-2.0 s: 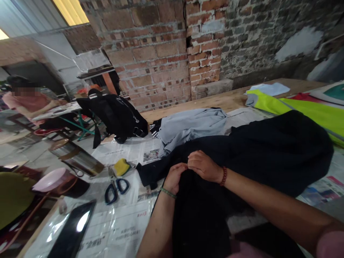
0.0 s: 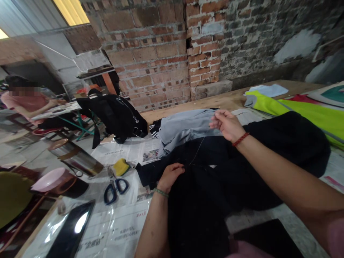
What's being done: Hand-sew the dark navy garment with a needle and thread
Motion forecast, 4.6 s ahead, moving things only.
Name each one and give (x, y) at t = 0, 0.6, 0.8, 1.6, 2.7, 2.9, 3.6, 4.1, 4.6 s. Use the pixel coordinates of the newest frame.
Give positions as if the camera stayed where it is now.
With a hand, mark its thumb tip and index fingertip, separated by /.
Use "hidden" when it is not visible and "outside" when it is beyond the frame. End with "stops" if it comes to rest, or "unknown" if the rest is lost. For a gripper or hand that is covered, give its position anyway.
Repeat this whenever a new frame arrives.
sewing needle with thread: (217, 113) (189, 171) (189, 170) (194, 168) (191, 164) (193, 163) (202, 151) (209, 121) (221, 99)
right hand: (215, 115)/(217, 114) (193, 175)/(191, 179) (193, 173)/(191, 178) (199, 163)/(194, 162) (192, 164)/(191, 165) (194, 160)/(194, 162) (202, 149)/(203, 151) (207, 124)/(208, 124) (216, 102)/(218, 103)

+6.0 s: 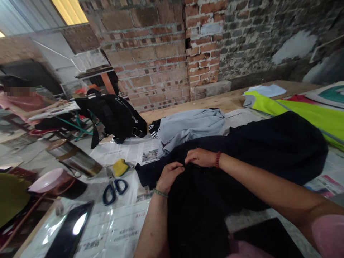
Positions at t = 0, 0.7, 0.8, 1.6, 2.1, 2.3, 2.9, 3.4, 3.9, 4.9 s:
dark navy garment: (230, 172) (230, 171) (230, 171) (230, 168) (229, 167) (230, 167) (231, 169) (230, 169) (231, 169) (230, 165)
sewing needle with thread: (185, 164) (187, 166) (184, 167) (186, 168) (185, 165) (184, 158) (204, 114) (211, 108) (215, 105) hidden
right hand: (190, 161)/(185, 166) (187, 162)/(182, 157) (186, 163)/(180, 160) (188, 170)/(186, 170) (190, 168)/(186, 169) (188, 157)/(186, 159) (200, 119)/(203, 118) (208, 110)/(210, 110) (213, 106)/(214, 105) (204, 153)/(200, 151)

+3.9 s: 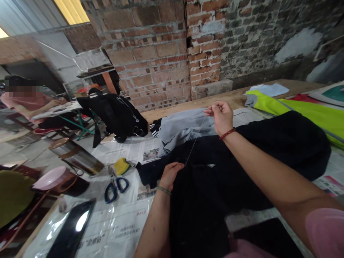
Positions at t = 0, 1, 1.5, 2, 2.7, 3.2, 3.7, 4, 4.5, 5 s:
sewing needle with thread: (216, 104) hidden hidden hidden hidden (253, 138) (196, 170) stops
left hand: (185, 165)/(185, 167) (187, 168)/(186, 170) (176, 173)/(174, 174) (159, 172)/(160, 166) (194, 170)/(194, 170) (189, 167)/(188, 170) (191, 169)/(191, 167) stops
right hand: (214, 105)/(215, 105) (204, 152)/(200, 151) (219, 146)/(215, 143) (218, 148)/(213, 145) (218, 148)/(215, 145) (268, 143)/(268, 141) (198, 173)/(199, 178) stops

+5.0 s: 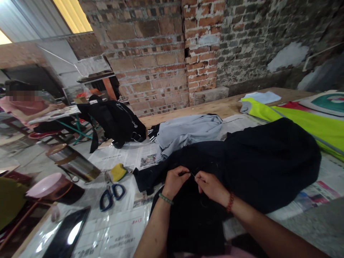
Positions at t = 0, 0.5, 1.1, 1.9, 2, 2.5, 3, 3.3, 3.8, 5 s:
sewing needle with thread: (193, 176) (194, 173) (194, 167) (193, 160) (193, 159) (188, 131) (192, 110) (194, 108) (186, 164) (187, 168)
left hand: (190, 174)/(191, 173) (190, 176)/(194, 174) (187, 172)/(191, 171) (191, 174)/(192, 174) (191, 174)/(191, 176) (186, 174)/(186, 172) (184, 172)/(184, 172) (184, 172)/(183, 172) (185, 172)/(185, 172) (188, 172)/(190, 172)
right hand: (197, 180)/(196, 184) (199, 176)/(195, 173) (197, 168)/(194, 168) (192, 162)/(193, 165) (192, 158)/(194, 162) (188, 134)/(189, 133) (190, 114)/(191, 114) (192, 113)/(191, 113) (190, 162)/(185, 166) (188, 166)/(184, 162)

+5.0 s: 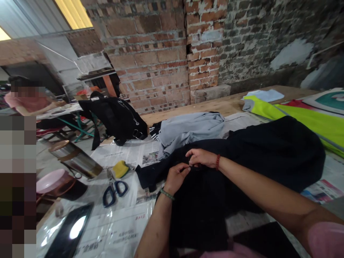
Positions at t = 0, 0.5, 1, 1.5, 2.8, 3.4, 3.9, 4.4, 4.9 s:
sewing needle with thread: (190, 166) (189, 163) (188, 165) (188, 170) (195, 133) (199, 117) (206, 113) (198, 157) (190, 173)
left hand: (191, 169)/(193, 169) (192, 169)/(194, 169) (187, 167)/(189, 168) (190, 173)/(191, 173) (190, 169)/(190, 170) (190, 169)/(189, 170) (188, 170)/(187, 171) (185, 169)/(184, 171) (186, 170)/(186, 169)
right hand: (191, 163)/(186, 159) (188, 160)/(189, 163) (190, 162)/(187, 165) (195, 185)/(188, 173) (194, 135)/(195, 135) (198, 117)/(199, 116) (208, 114)/(209, 113) (200, 162)/(200, 164) (193, 177)/(192, 180)

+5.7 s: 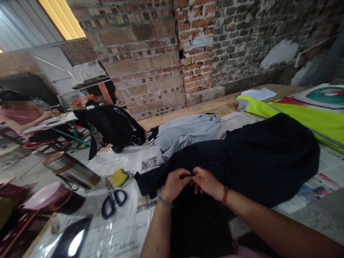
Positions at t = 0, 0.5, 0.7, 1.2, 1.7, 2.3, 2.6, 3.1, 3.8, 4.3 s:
sewing needle with thread: (192, 176) (189, 171) (186, 169) (191, 168) (189, 167) (190, 157) (190, 146) (192, 112) hidden hidden
left hand: (191, 178)/(193, 176) (185, 173)/(190, 172) (182, 171)/(186, 169) (184, 170)/(188, 168) (187, 169)/(190, 168) (186, 173)/(187, 175) (183, 173)/(180, 176) (182, 171)/(178, 176) (182, 167)/(178, 176) (185, 173)/(187, 170)
right hand: (193, 177)/(191, 177) (201, 157)/(197, 151) (204, 162)/(199, 157) (192, 166)/(193, 170) (189, 167)/(190, 167) (188, 157)/(190, 159) (188, 147)/(190, 148) (191, 117)/(191, 116) (196, 160)/(192, 161) (214, 154)/(211, 154)

